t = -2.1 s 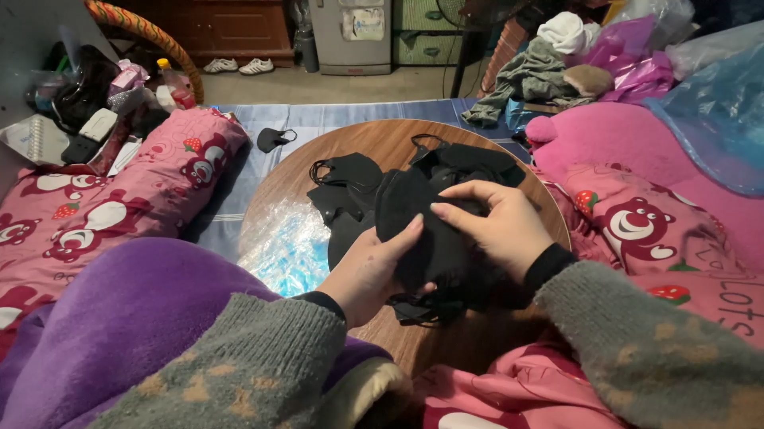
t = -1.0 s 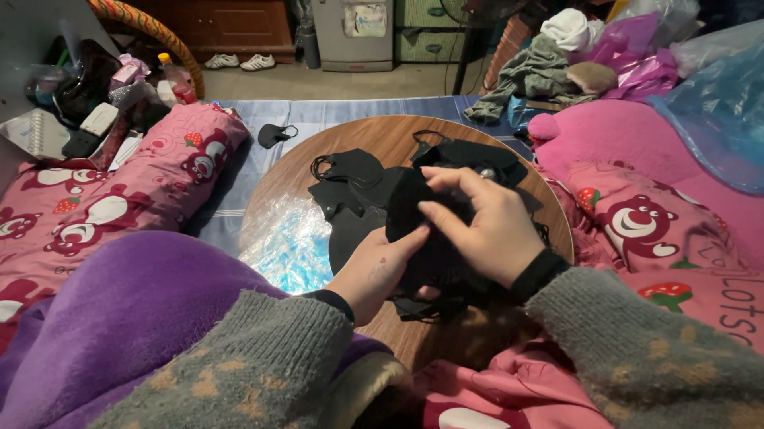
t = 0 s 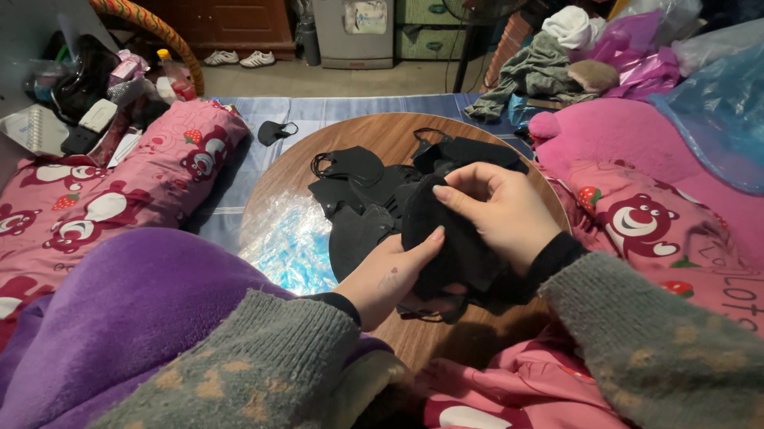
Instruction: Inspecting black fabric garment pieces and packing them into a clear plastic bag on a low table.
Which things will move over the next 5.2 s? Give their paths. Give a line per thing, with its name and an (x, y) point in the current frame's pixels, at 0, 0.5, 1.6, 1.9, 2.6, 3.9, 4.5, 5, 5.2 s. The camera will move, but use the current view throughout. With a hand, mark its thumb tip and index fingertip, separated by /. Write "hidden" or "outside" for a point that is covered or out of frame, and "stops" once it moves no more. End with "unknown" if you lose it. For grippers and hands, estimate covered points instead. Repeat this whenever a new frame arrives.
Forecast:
stack of black face masks: (442, 238) (443, 243) (434, 242) (436, 249) (397, 223) (407, 229) (425, 233) (412, 226) (387, 213)
black face mask: hidden hidden hidden hidden (481, 218) (425, 229) hidden hidden hidden
left hand: (447, 230)/(455, 253) (454, 226)/(454, 248) (446, 223)/(448, 252) (449, 228)/(449, 257) (383, 193)/(395, 216) (352, 173)/(424, 209) (426, 214)/(437, 234) (409, 199)/(416, 227) (374, 190)/(385, 209)
right hand: (439, 192)/(442, 185) (441, 188)/(440, 165) (433, 218)/(421, 174) (422, 219)/(408, 195) (473, 208)/(498, 167) (440, 204)/(443, 189) (439, 195)/(439, 174) (434, 236)/(430, 194) (461, 218)/(457, 193)

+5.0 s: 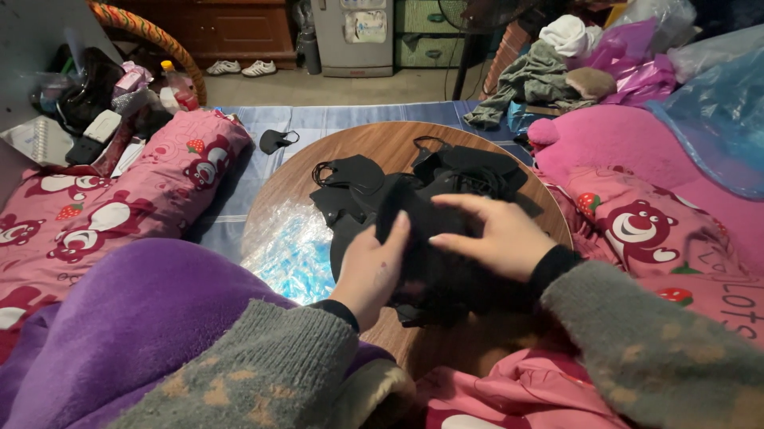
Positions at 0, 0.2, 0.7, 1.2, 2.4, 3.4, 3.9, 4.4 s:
stack of black face masks: (412, 232) (387, 220) (368, 218) (375, 222) (381, 224) (428, 247) (434, 244) (429, 249)
black face mask: hidden hidden (468, 256) (474, 263) (483, 256) (442, 241) hidden hidden
left hand: (409, 207)/(416, 234) (375, 197)/(386, 217) (346, 190)/(351, 207) (352, 196)/(363, 214) (369, 200)/(380, 218) (445, 210)/(450, 234) (439, 228)/(441, 247) (428, 222)/(433, 246)
right hand: (433, 243)/(430, 201) (460, 225)/(456, 200) (464, 250)/(475, 202) (474, 228)/(482, 222) (474, 230)/(489, 217) (439, 205)/(443, 208) (440, 193)/(441, 185) (425, 227)/(424, 193)

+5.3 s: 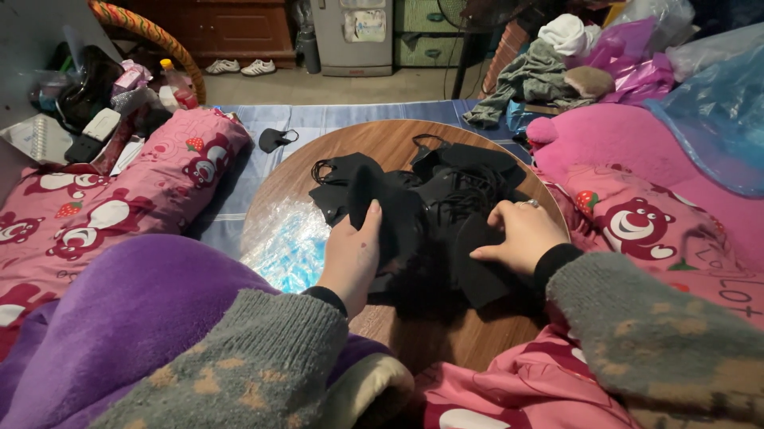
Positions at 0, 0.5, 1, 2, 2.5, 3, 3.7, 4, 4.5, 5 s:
stack of black face masks: (384, 219) (387, 220) (398, 226) (428, 241) (428, 241) (394, 218) (394, 221) (395, 221) (399, 222) (407, 235)
black face mask: (483, 262) (488, 257) (475, 198) (436, 235) hidden hidden hidden hidden hidden hidden
black face mask: hidden hidden hidden hidden hidden hidden (516, 270) (516, 267) (531, 223) (442, 220)
left hand: (377, 198)/(384, 215) (384, 200)/(390, 218) (394, 202)/(400, 224) (430, 203)/(446, 227) (435, 217)/(439, 244) (389, 189)/(395, 214) (389, 196)/(394, 216) (393, 199)/(400, 221) (390, 205)/(410, 221) (380, 179)/(428, 219)
right hand: (475, 256)/(494, 227) (488, 236)/(501, 224) (485, 168)/(486, 164) (436, 206)/(444, 203) (435, 206)/(426, 194) (463, 219)/(466, 200) (499, 265)/(503, 242) (499, 256)/(508, 242) (546, 177)/(558, 177) (453, 182)/(453, 177)

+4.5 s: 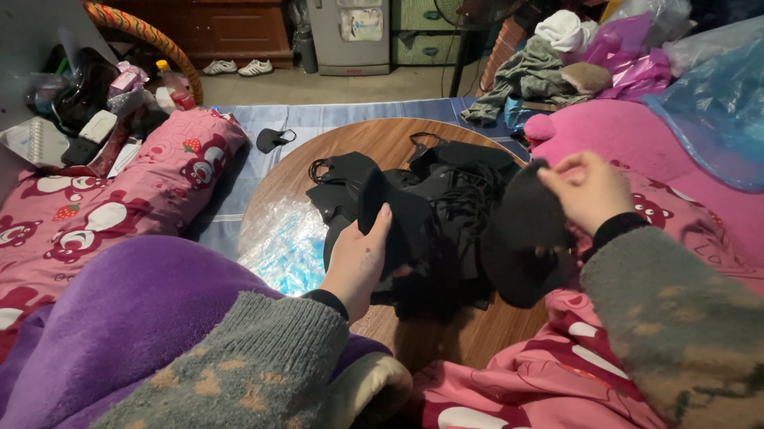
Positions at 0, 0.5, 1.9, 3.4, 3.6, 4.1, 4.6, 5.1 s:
stack of black face masks: (395, 222) (403, 234) (413, 231) (395, 223) (395, 223) (397, 223) (406, 232) (424, 244)
black face mask: (528, 220) (439, 219) hidden hidden hidden hidden hidden hidden
black face mask: hidden hidden hidden (514, 274) (514, 274) (516, 256) (462, 215) (436, 238)
left hand: (386, 204)/(406, 220) (374, 179)/(424, 218) (410, 198)/(416, 226) (394, 203)/(400, 225) (396, 204)/(403, 226) (397, 204)/(404, 229) (414, 199)/(425, 231) (397, 181)/(441, 217)
right hand: (543, 174)/(555, 175) (449, 181)/(449, 176) (446, 239)/(441, 205) (494, 257)/(503, 235) (493, 257)/(499, 235) (507, 232)/(516, 223) (470, 157)/(479, 160) (435, 193)/(449, 194)

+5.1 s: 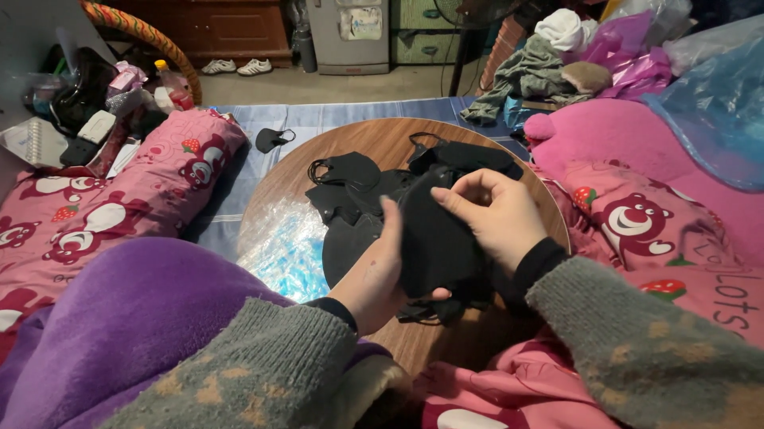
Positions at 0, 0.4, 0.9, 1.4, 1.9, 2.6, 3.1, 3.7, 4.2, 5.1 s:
stack of black face masks: (424, 244) (431, 245) (431, 257) (429, 257) (409, 227) (400, 223) (399, 224) stops
left hand: (397, 181)/(441, 217) (440, 227)/(441, 243) (446, 239)/(435, 258) (433, 236)/(432, 255) (405, 194)/(413, 217) (393, 195)/(402, 217) (394, 196)/(404, 220) (390, 205)/(407, 219) (392, 207)/(406, 219) (403, 204)/(406, 222)
right hand: (435, 193)/(449, 194) (423, 195)/(427, 191) (422, 197)/(405, 194) (417, 215)/(430, 161) (474, 229)/(465, 208) (517, 216)/(518, 196) (503, 200)/(506, 174) (528, 146)/(527, 113) (600, 137)/(607, 49) (516, 242)/(518, 218)

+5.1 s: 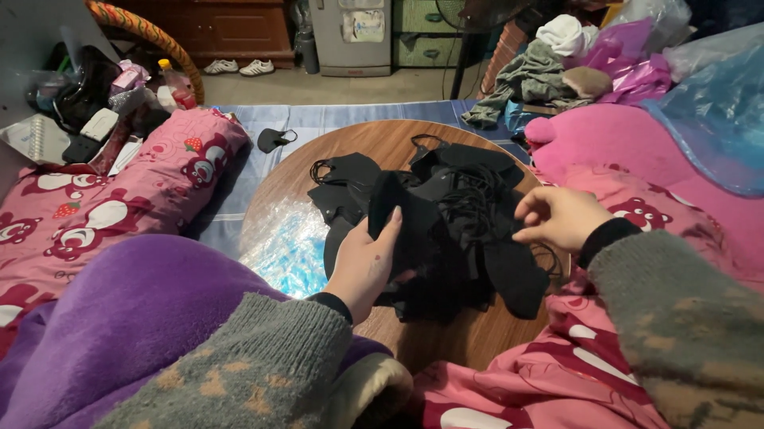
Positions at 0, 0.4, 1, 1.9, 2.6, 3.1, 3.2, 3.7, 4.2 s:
stack of black face masks: (406, 228) (406, 228) (409, 227) (421, 247) (432, 247) (434, 250) stops
black face mask: (517, 275) (517, 275) (516, 286) (449, 228) (440, 241) hidden hidden hidden hidden
left hand: (406, 204)/(408, 222) (404, 205)/(410, 226) (408, 208)/(411, 230) (407, 193)/(442, 233) (444, 225)/(445, 245) (446, 230)/(441, 250) (446, 230)/(440, 250) (448, 236)/(437, 250) (438, 224)/(434, 244)
right hand: (517, 244)/(519, 220) (509, 242)/(512, 229) (501, 267)/(508, 253) (453, 194)/(461, 187) (439, 211)/(453, 213) (425, 209)/(427, 188) (423, 215)/(423, 190) (413, 211)/(408, 183) (407, 224)/(406, 181)

